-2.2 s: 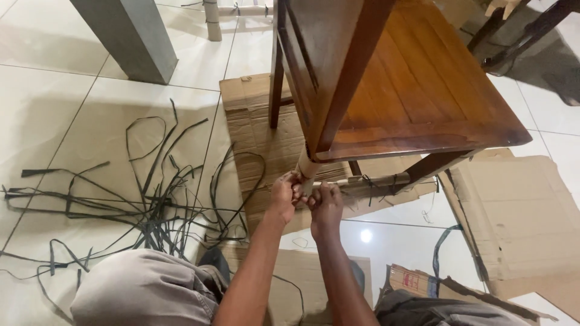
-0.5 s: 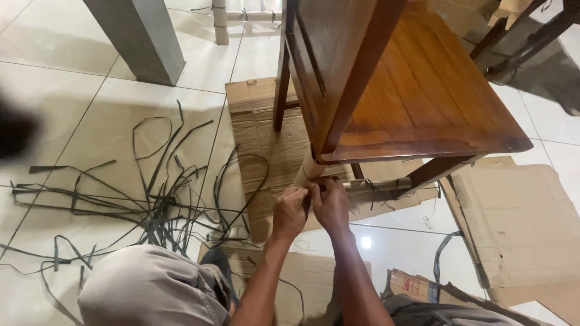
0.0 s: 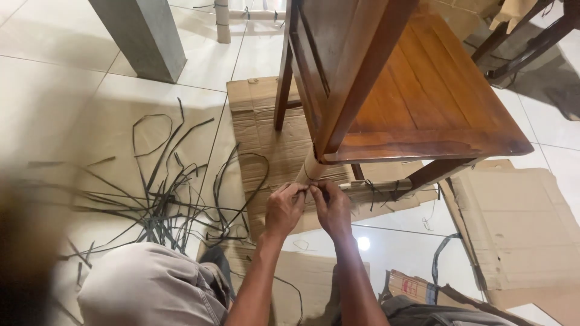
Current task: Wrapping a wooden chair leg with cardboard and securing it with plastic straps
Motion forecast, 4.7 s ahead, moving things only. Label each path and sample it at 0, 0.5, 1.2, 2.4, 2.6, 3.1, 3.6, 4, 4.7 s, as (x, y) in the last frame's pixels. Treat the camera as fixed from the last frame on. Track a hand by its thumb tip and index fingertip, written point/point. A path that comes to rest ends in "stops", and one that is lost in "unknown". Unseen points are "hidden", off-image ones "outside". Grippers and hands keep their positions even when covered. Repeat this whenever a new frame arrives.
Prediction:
left hand: (304, 194)/(308, 190) (300, 189)/(304, 188) (307, 181)/(310, 185) (305, 181)/(307, 187) (306, 182)/(307, 188) (310, 185)/(310, 191) (304, 186)/(304, 186) (300, 179)/(301, 179) (305, 177)/(303, 177)
right hand: (311, 189)/(312, 188) (305, 190)/(307, 185) (310, 188)/(311, 187) (309, 188)/(309, 184) (310, 189)/(310, 185) (312, 188)/(310, 185) (311, 189)/(309, 185) (316, 187)/(317, 184) (322, 187)/(325, 187)

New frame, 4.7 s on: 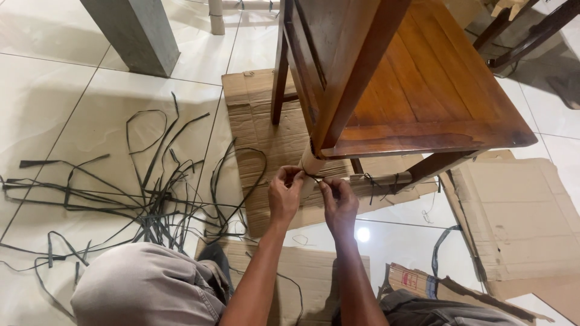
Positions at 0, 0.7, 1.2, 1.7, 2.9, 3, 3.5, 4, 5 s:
left hand: (303, 173)/(301, 173) (301, 171)/(299, 175) (286, 175)/(284, 174) (288, 219)/(288, 218) (209, 229)/(203, 222) (195, 230)/(188, 223) (166, 246)/(166, 241) (186, 230)/(184, 226) (192, 242)/(193, 238)
right hand: (320, 183)/(324, 183) (326, 186)/(327, 191) (335, 186)/(332, 191) (317, 198)/(317, 205) (238, 230)/(241, 234) (233, 230)/(236, 235) (227, 235)/(229, 238) (219, 237)/(223, 239) (234, 237)/(237, 238)

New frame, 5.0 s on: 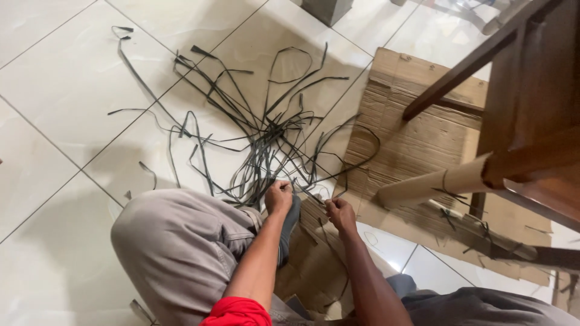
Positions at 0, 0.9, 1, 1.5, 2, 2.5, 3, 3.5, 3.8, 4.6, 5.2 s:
thin black plastic strap: (332, 250) (332, 250) (332, 250) (332, 250) (332, 262) (339, 231) (366, 208) (398, 215) (403, 208) (382, 193) (388, 186)
left hand: (288, 186)/(289, 183) (382, 222)/(382, 220) (382, 223)/(382, 221) (338, 200)/(338, 197) (333, 201)/(333, 198) (362, 215)/(360, 213) (381, 182)/(385, 188) (431, 187)/(432, 154) (432, 188)/(433, 163) (411, 190)/(421, 160) (453, 157)/(458, 159)
right hand: (326, 202)/(326, 204) (401, 245)/(398, 247) (399, 245)/(397, 248) (345, 228)/(345, 226) (337, 242)/(340, 241) (358, 218)/(357, 220) (392, 221)/(392, 228) (444, 228)/(439, 230) (447, 211)/(442, 214) (425, 185)/(424, 190) (424, 182)/(426, 190)

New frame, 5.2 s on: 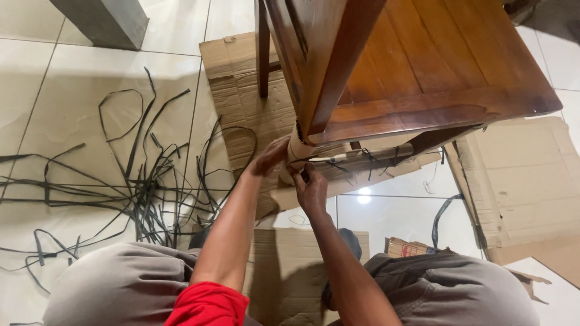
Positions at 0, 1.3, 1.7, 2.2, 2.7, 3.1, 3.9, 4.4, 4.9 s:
thin black plastic strap: (295, 167) (295, 178) (293, 180) (293, 180) (291, 175) (292, 178) stops
left hand: (298, 137)/(307, 133) (290, 172)/(291, 170) (295, 179)/(291, 177) (296, 182)/(293, 180) (292, 184)/(292, 180) (290, 191)/(293, 180) (292, 178)/(292, 177) stops
right hand: (290, 171)/(297, 177) (301, 180)/(307, 162) (294, 193)/(288, 185) (285, 197)/(284, 204) (292, 173)/(300, 177) (296, 174)/(298, 181) (294, 193)/(297, 195) (294, 184)/(298, 178) (298, 185)/(298, 182)

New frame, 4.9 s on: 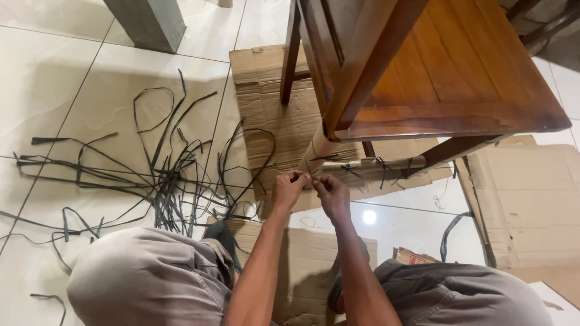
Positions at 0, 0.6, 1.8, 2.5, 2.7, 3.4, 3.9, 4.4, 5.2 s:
left hand: (308, 177)/(308, 179) (308, 179)/(307, 179) (312, 174)/(310, 174) (308, 173)/(305, 172) (302, 169)/(302, 169) (297, 160)/(297, 162) (299, 161)/(299, 162) (296, 162)/(296, 164) (302, 170)/(303, 171)
right hand: (313, 183)/(313, 180) (314, 182)/(312, 177) (314, 181)/(314, 177) (309, 180)/(310, 177) (311, 179)/(312, 175) (323, 176)/(323, 178) (328, 170)/(325, 174) (328, 174)/(328, 179) (322, 176)/(321, 182)

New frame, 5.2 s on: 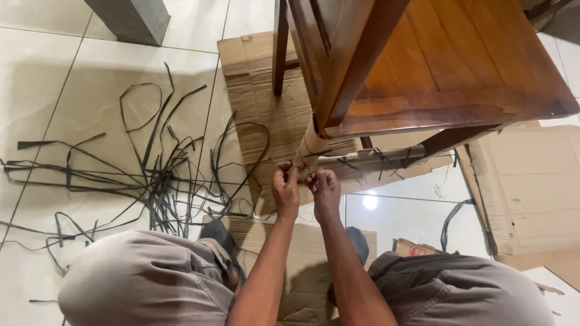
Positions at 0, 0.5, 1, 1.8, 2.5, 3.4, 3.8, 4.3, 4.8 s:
thin black plastic strap: (304, 172) (308, 169) (306, 169) (306, 167) (302, 166) (306, 162) stops
left hand: (297, 164)/(297, 165) (304, 171)/(304, 173) (305, 174)/(309, 174) (301, 168)/(301, 170) (299, 167)/(300, 166) (305, 163)/(308, 162) stops
right hand: (318, 170)/(318, 176) (312, 167)/(308, 171) (307, 169)/(307, 174) (308, 172)/(307, 171) (305, 170)/(306, 167) (309, 170)/(309, 167) (314, 166)/(317, 163) (313, 169)/(312, 163) (311, 172)/(309, 168)

